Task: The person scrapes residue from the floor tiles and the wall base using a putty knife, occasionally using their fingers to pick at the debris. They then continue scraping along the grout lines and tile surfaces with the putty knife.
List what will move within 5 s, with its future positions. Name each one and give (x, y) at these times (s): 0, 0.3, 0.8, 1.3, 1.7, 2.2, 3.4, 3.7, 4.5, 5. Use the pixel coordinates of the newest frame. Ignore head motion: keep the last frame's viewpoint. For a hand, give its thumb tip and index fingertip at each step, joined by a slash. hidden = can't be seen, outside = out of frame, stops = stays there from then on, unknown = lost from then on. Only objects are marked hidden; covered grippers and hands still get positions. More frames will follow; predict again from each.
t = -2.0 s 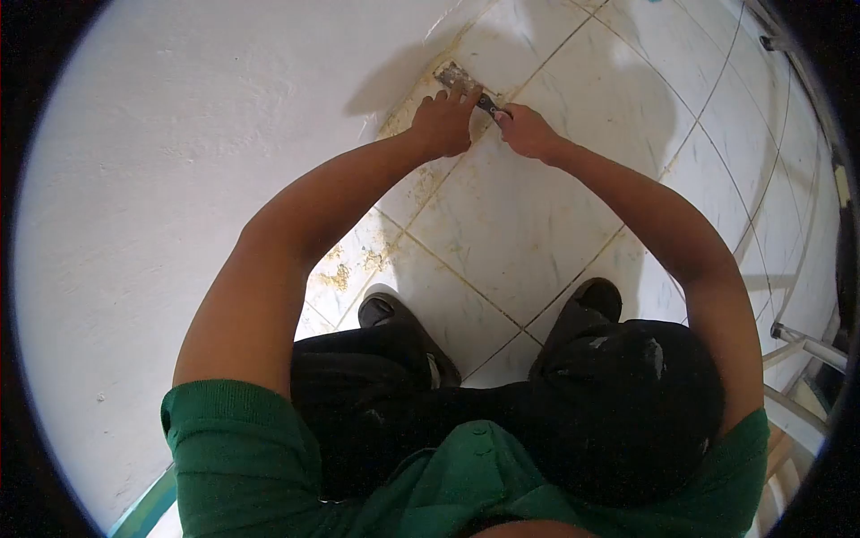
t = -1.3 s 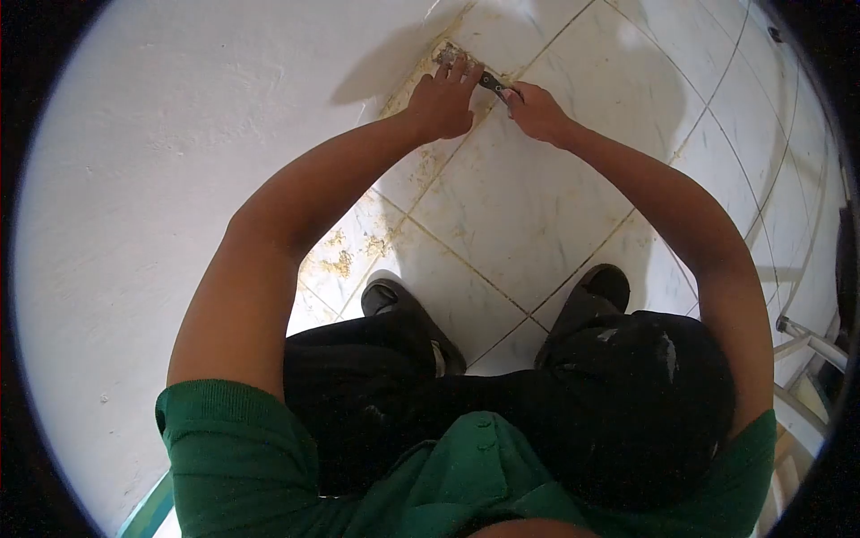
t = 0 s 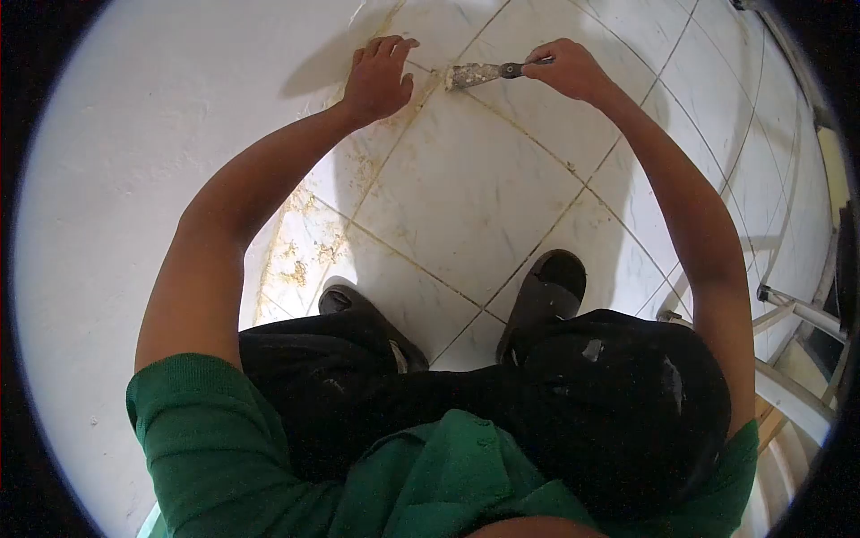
putty knife with black handle: (500, 70) (479, 72) (470, 65) (468, 67) (443, 57) (385, 43) (370, 79) (363, 81) (358, 96) (356, 106)
left hand: (407, 75)/(414, 42) (410, 77)/(418, 48) (390, 87)/(396, 59) (383, 98)/(389, 71) (367, 127)/(370, 109) (343, 145)/(342, 131) (350, 142)/(350, 129) (351, 143)/(352, 129) (354, 148)/(354, 139) (364, 163)/(355, 161)
right hand: (522, 71)/(532, 71) (505, 70)/(512, 71) (498, 64)/(503, 63) (495, 66)/(500, 61) (474, 60)/(480, 55) (404, 48)/(406, 35) (395, 88)/(373, 80) (385, 89)/(361, 81) (377, 98)/(357, 93) (377, 105)/(354, 103)

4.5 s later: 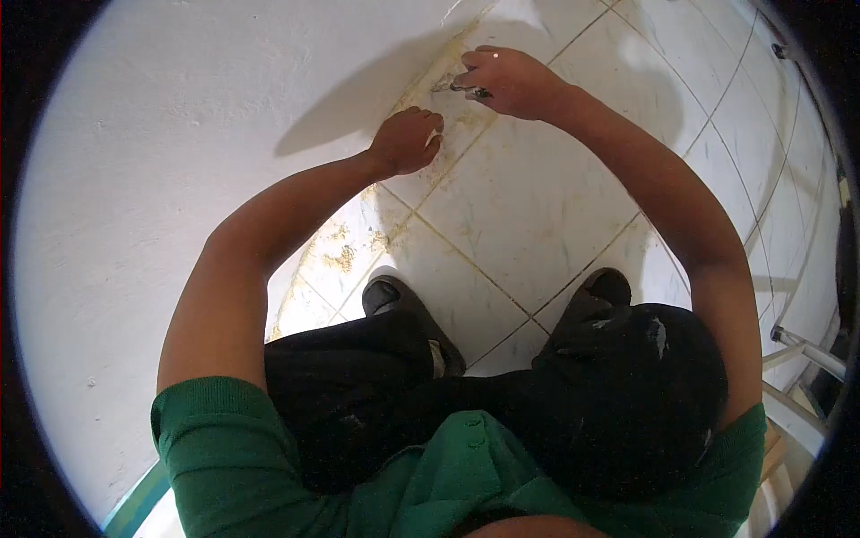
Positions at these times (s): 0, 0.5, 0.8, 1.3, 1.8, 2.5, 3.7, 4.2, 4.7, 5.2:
putty knife with black handle: (460, 86) (455, 95) (430, 104) (432, 117) (428, 122) (438, 131) (450, 113) (483, 65) (513, 29) (461, 85)
left hand: (435, 138)/(436, 129) (443, 155)/(433, 152) (442, 165)/(434, 159) (444, 171)/(435, 165) (443, 175)/(431, 172) (459, 199)/(442, 195) (461, 201)/(444, 197) (462, 198)/(444, 194) (458, 194)/(438, 191) (454, 199)/(439, 197)
right hand: (477, 93)/(459, 83) (477, 99)/(454, 92) (455, 113)/(432, 105) (450, 125)/(433, 120) (449, 128)/(426, 124) (449, 137)/(432, 132) (476, 118)/(451, 114) (493, 65)/(499, 53) (513, 33)/(517, 19) (476, 108)/(461, 96)

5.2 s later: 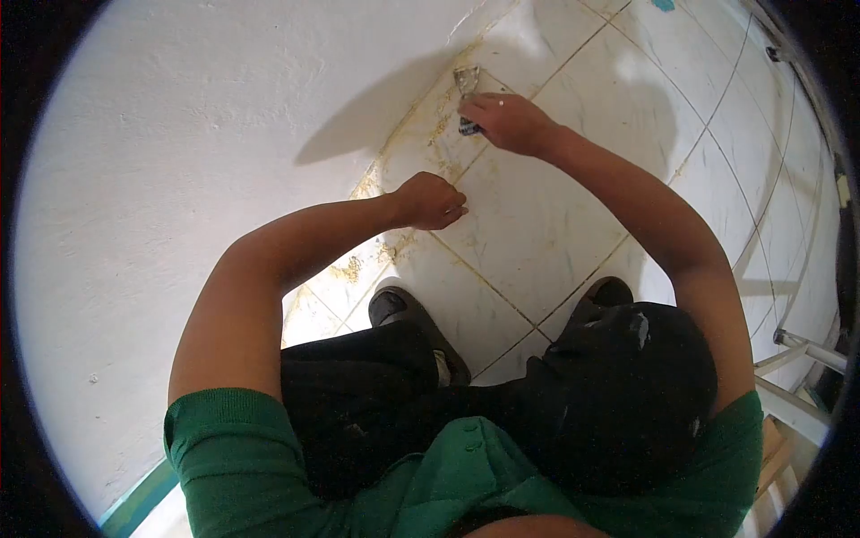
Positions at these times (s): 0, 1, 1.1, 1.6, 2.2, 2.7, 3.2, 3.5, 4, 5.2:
putty knife with black handle: (468, 100) (471, 92) (470, 88) (455, 112) (450, 115) (457, 136) (461, 139) (478, 116) (547, 140) (636, 149)
left hand: (460, 211)/(445, 208) (458, 213)/(444, 207) (455, 213)/(443, 208) (455, 214)/(445, 208) (454, 211)/(442, 207) (453, 213)/(441, 208) (453, 214)/(442, 209) (458, 207)/(447, 202) (508, 185)/(494, 182) (617, 122)/(619, 135)
right hand: (481, 122)/(467, 110) (480, 99)/(469, 81) (479, 95)/(468, 79) (468, 124)/(456, 108) (468, 132)/(452, 124) (473, 155)/(458, 142) (472, 167)/(456, 153) (490, 134)/(475, 115) (550, 152)/(543, 133) (649, 168)/(637, 162)

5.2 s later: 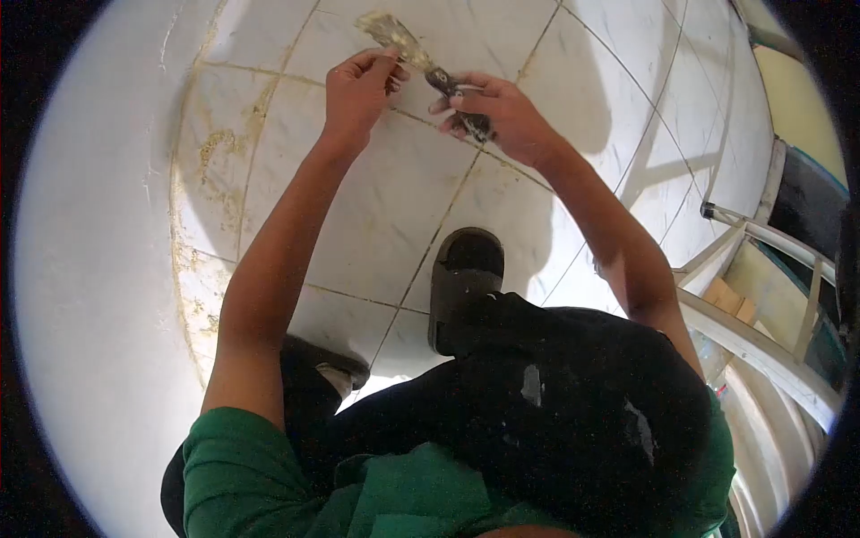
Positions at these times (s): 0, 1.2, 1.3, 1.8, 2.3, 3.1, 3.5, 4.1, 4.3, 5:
putty knife with black handle: (433, 74) (523, 146) (518, 145) (511, 149) (505, 151) (439, 123) (402, 112) (402, 108) (365, 93) (351, 95)
left hand: (392, 49)/(403, 64) (389, 44)/(394, 44) (387, 45)/(394, 47) (394, 46)/(400, 48) (394, 61)/(383, 59) (336, 40)/(340, 44) (288, 42)/(298, 45) (262, 60)/(275, 66) (259, 62)/(273, 68) (231, 73)/(247, 71)
right hand: (457, 95)/(442, 88) (531, 156)/(540, 152) (526, 156)/(535, 151) (512, 161)/(523, 157) (510, 162)/(521, 157) (442, 133)/(458, 131) (399, 122)/(416, 118) (404, 116)/(421, 107) (368, 104)/(386, 98) (350, 102)/(365, 94)

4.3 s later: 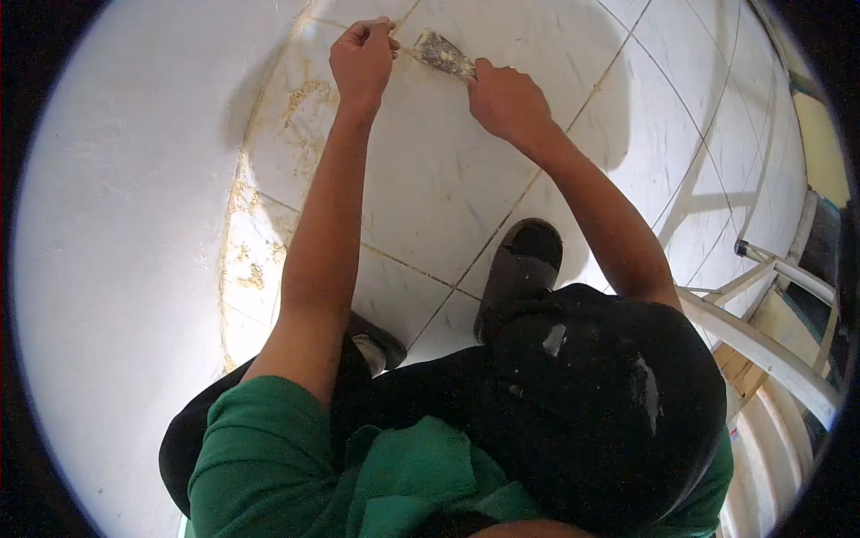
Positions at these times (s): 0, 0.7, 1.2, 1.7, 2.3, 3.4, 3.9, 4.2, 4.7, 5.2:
putty knife with black handle: (472, 73) (454, 73) (462, 70) (459, 73) (445, 86) (414, 85) (416, 86) (400, 113) (406, 94) (408, 83)
left hand: (384, 20)/(392, 31) (355, 21)/(369, 26) (361, 18)/(375, 26) (356, 20)/(373, 26) (352, 22)/(369, 27) (275, 40)/(300, 37) (275, 38)/(302, 41) (286, 33)/(311, 39) (283, 34)/(309, 39) (278, 39)/(306, 41)
right hand: (474, 82)/(488, 81) (453, 79)/(465, 76) (462, 82)/(473, 77) (462, 80)/(472, 77) (449, 94)/(456, 85) (418, 99)/(421, 78) (413, 106)/(428, 86) (402, 128)/(412, 111) (407, 111)/(413, 102) (411, 90)/(411, 88)

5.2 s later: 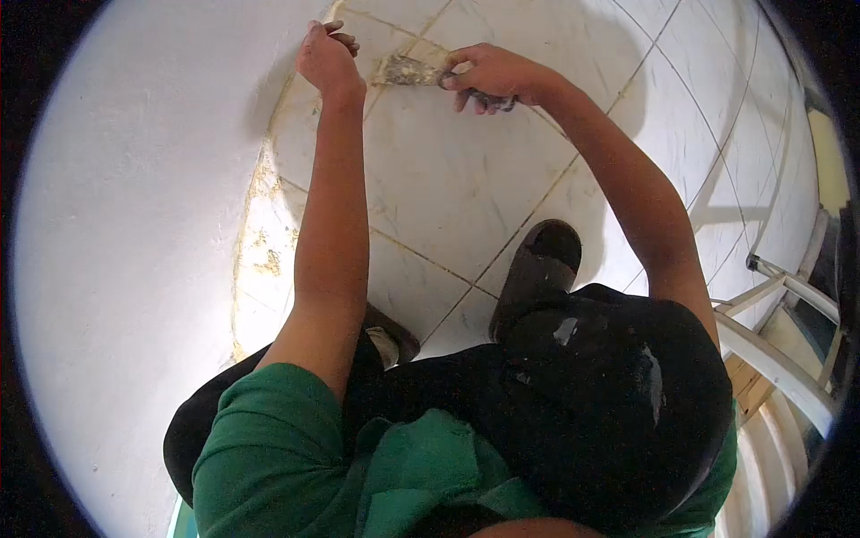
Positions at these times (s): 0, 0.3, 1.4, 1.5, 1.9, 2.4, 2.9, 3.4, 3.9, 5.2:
putty knife with black handle: (442, 78) (453, 79) (444, 69) (432, 64) (426, 47) (394, 78) (567, 79) (578, 113) (565, 107) (585, 119)
left hand: (314, 25)/(342, 29) (307, 28)/(336, 30) (305, 25)/(336, 26) (311, 23)/(344, 23) (291, 32)/(326, 31) (295, 26)/(327, 25) outside/(368, 1) outside outside/(417, 1) outside/(410, 4)
right hand: (445, 85)/(444, 83) (454, 80)/(452, 80) (460, 68)/(460, 65) (454, 63)/(448, 55) (443, 45)/(441, 33) (417, 83)/(413, 66) (588, 92)/(586, 86) (596, 132)/(596, 115) (581, 125)/(582, 110) (601, 135)/(602, 114)

